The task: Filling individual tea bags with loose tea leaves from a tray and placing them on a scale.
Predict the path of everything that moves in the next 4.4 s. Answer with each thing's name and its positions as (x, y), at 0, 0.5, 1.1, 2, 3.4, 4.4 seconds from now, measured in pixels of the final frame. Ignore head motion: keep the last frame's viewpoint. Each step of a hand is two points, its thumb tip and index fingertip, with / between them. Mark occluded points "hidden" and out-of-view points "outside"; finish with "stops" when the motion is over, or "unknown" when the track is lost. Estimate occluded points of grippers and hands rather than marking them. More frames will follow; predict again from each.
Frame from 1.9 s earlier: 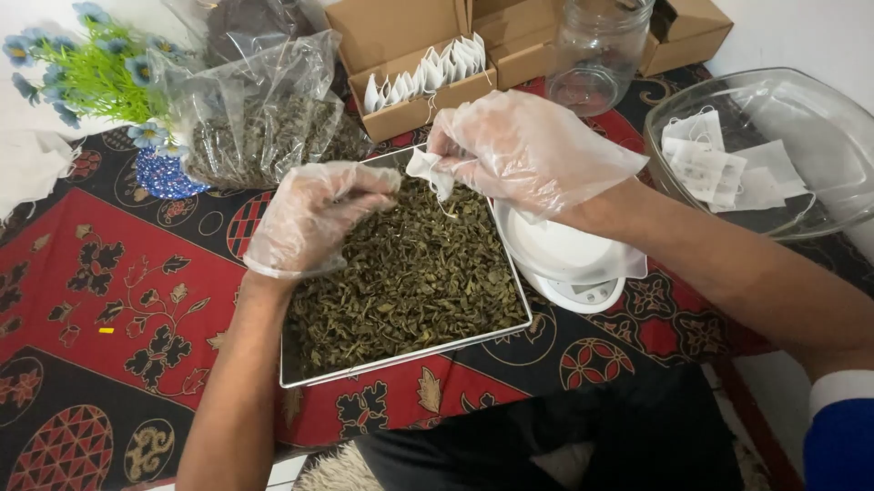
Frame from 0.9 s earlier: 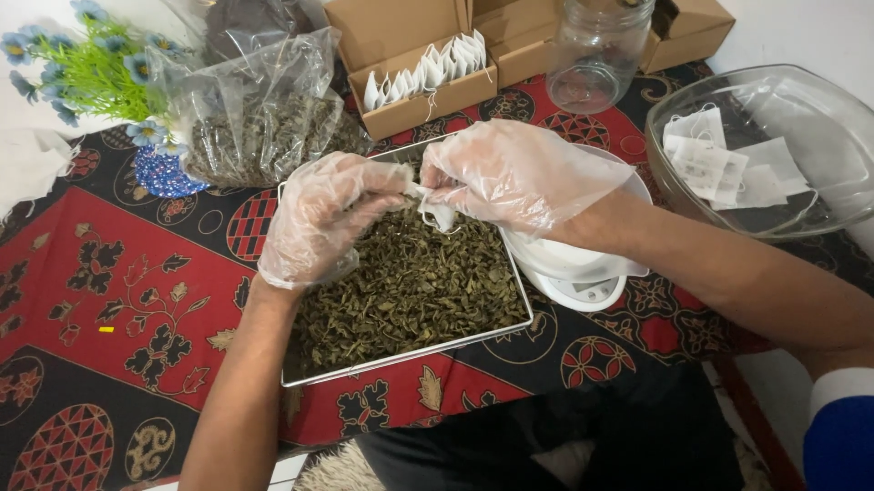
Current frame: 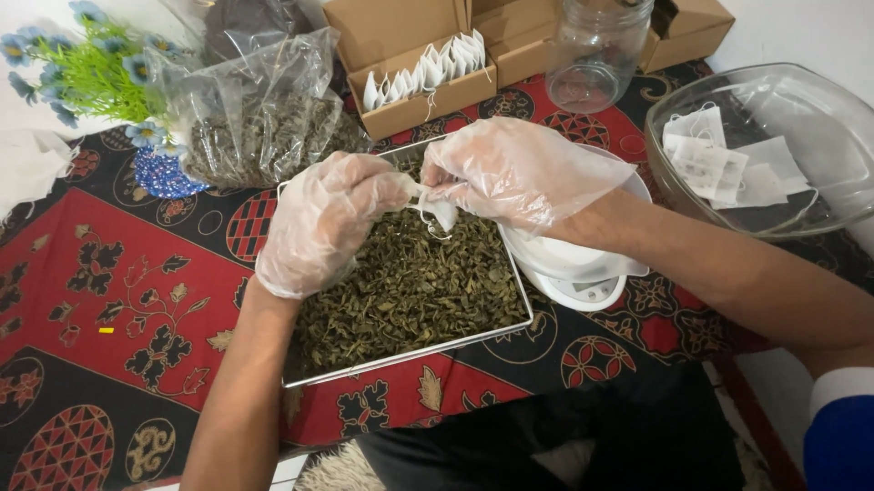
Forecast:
white drawstring tea bag: (438, 210) (440, 206) (441, 187) (439, 193) (439, 214) (400, 210)
left hand: (381, 185)/(396, 177) (401, 204)/(406, 193) (392, 245)/(403, 235) (378, 206)/(382, 179) (399, 200)/(401, 204) (383, 192)/(391, 191)
right hand: (438, 194)/(437, 200) (425, 194)/(440, 210) (441, 181)/(447, 182) (439, 187)/(442, 191) (437, 201)/(441, 205) (433, 194)/(407, 184)

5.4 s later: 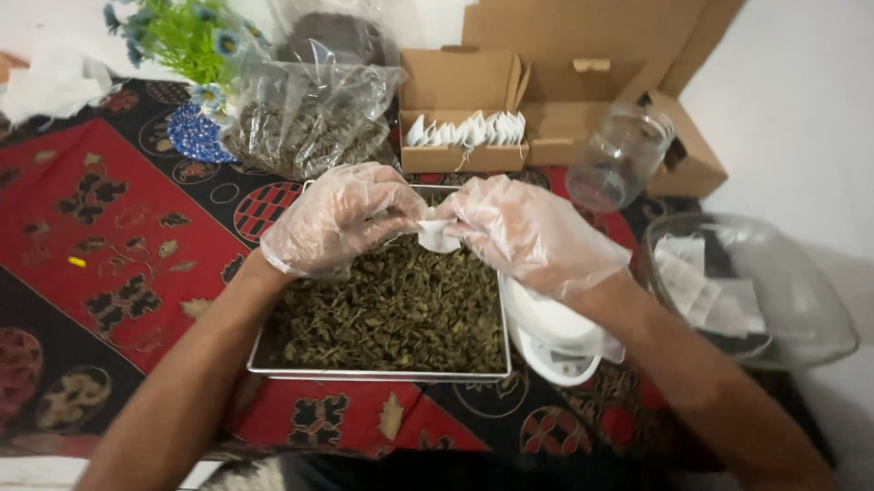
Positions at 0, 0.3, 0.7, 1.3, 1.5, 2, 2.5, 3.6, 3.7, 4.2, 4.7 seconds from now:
left hand: (412, 222)/(417, 219) (393, 223)/(396, 226) (381, 281)/(395, 271) (393, 187)/(407, 170) (412, 218)/(424, 199) (415, 219)/(424, 218) (414, 234)/(423, 215) (417, 208)/(423, 201) (417, 210)/(425, 203) (407, 211)/(434, 209) (420, 217)/(433, 216)
right hand: (469, 232)/(451, 218) (466, 223)/(458, 217) (453, 239)/(462, 228) (450, 225)/(449, 219) (443, 244)/(447, 234) (450, 246)/(447, 228) (450, 245)/(455, 224) (446, 232)/(456, 226) (447, 236)/(454, 230) (446, 224)/(452, 224) (457, 229)/(459, 230)

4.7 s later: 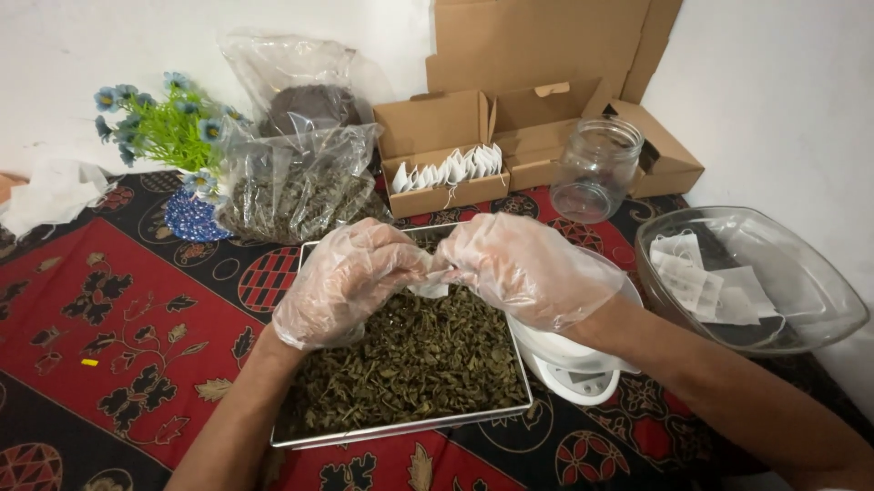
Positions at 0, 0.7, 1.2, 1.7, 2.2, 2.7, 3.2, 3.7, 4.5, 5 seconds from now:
white drawstring tea bag: (430, 284) (434, 276) (426, 280) (433, 264) (433, 260) (436, 259) (431, 249) (428, 260) (427, 267) (433, 269)
left hand: (413, 270)/(426, 266) (420, 274)/(423, 267) (417, 274)/(416, 268) (410, 262)/(411, 257) (404, 254)/(405, 248) (415, 269)/(425, 255) (381, 312)/(392, 294) (385, 265)/(392, 256) (397, 254)/(402, 242) (409, 260)/(417, 257)
right hand: (452, 271)/(455, 272) (466, 277)/(451, 268) (452, 290)/(433, 276) (452, 273)/(432, 252) (460, 259)/(439, 255) (457, 257)/(444, 254) (460, 254)/(451, 250) (457, 274)/(445, 259) stops

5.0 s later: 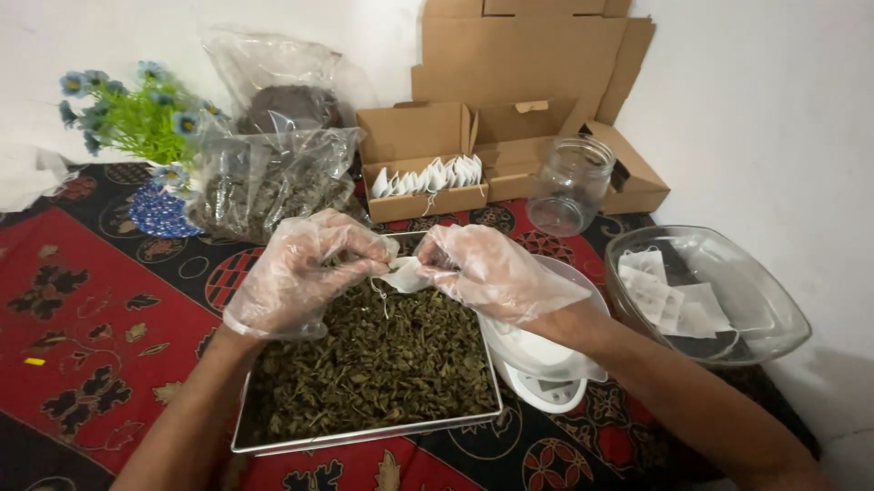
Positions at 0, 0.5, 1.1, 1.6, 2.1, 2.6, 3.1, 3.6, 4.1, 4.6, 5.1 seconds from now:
left hand: (381, 266)/(389, 263) (383, 274)/(395, 268) (379, 252)/(394, 243) (379, 281)/(400, 276) (378, 313)/(371, 297) (364, 249)/(368, 241) (374, 252)/(375, 252) (378, 271)/(376, 271) (384, 275)/(383, 265) (392, 278)/(400, 272) (388, 271)/(392, 266)

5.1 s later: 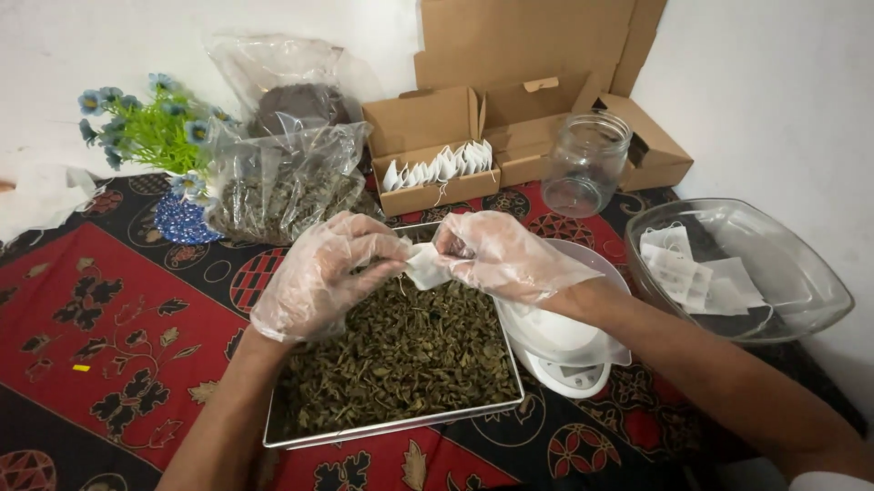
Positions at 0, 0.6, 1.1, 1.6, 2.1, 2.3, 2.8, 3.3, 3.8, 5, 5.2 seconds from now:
white drawstring tea bag: (426, 267) (410, 277) (423, 282) (430, 279) (418, 257) (418, 258) (425, 270) (425, 267) (426, 271) (419, 277) (420, 278)
left hand: (403, 264)/(406, 259) (400, 260)/(404, 256) (409, 268)/(411, 266) (407, 271)/(411, 267) (403, 270)/(404, 271) (399, 261)/(401, 269) (410, 278)/(412, 280) (408, 274)/(408, 276) (409, 271)/(409, 276) (403, 262)/(412, 264) (406, 268)/(418, 258)
right hand: (458, 273)/(437, 265) (428, 269)/(415, 256) (444, 275)/(432, 272) (446, 270)/(424, 266) (445, 255)/(429, 249) (439, 264)/(430, 251) (452, 268)/(441, 263) (452, 254)/(438, 252) (437, 257)/(428, 251) (447, 288)/(433, 278) (443, 283)/(435, 276)

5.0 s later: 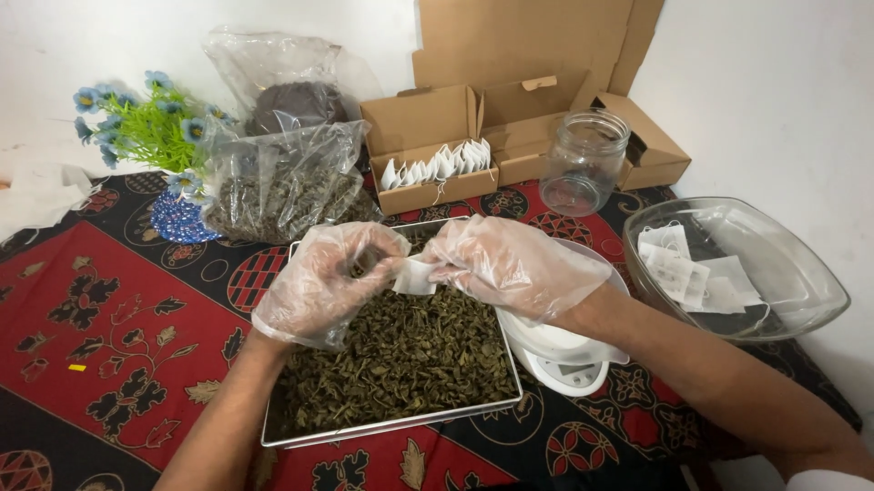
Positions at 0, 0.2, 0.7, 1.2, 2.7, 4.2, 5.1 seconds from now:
white drawstring tea bag: (417, 276) (418, 276) (417, 268) (407, 257) (429, 254) stops
left hand: (401, 260)/(410, 262) (404, 266)/(416, 257) (418, 285)/(419, 268) (414, 272)/(416, 250) (388, 236)/(393, 229) (381, 241)/(395, 234) (381, 239)/(386, 252)
right hand: (446, 286)/(431, 277) (441, 282)/(433, 274) (437, 266)/(418, 256) (452, 250)/(434, 250) (445, 260)/(442, 261) (454, 252)/(445, 252) (444, 259)/(438, 256)

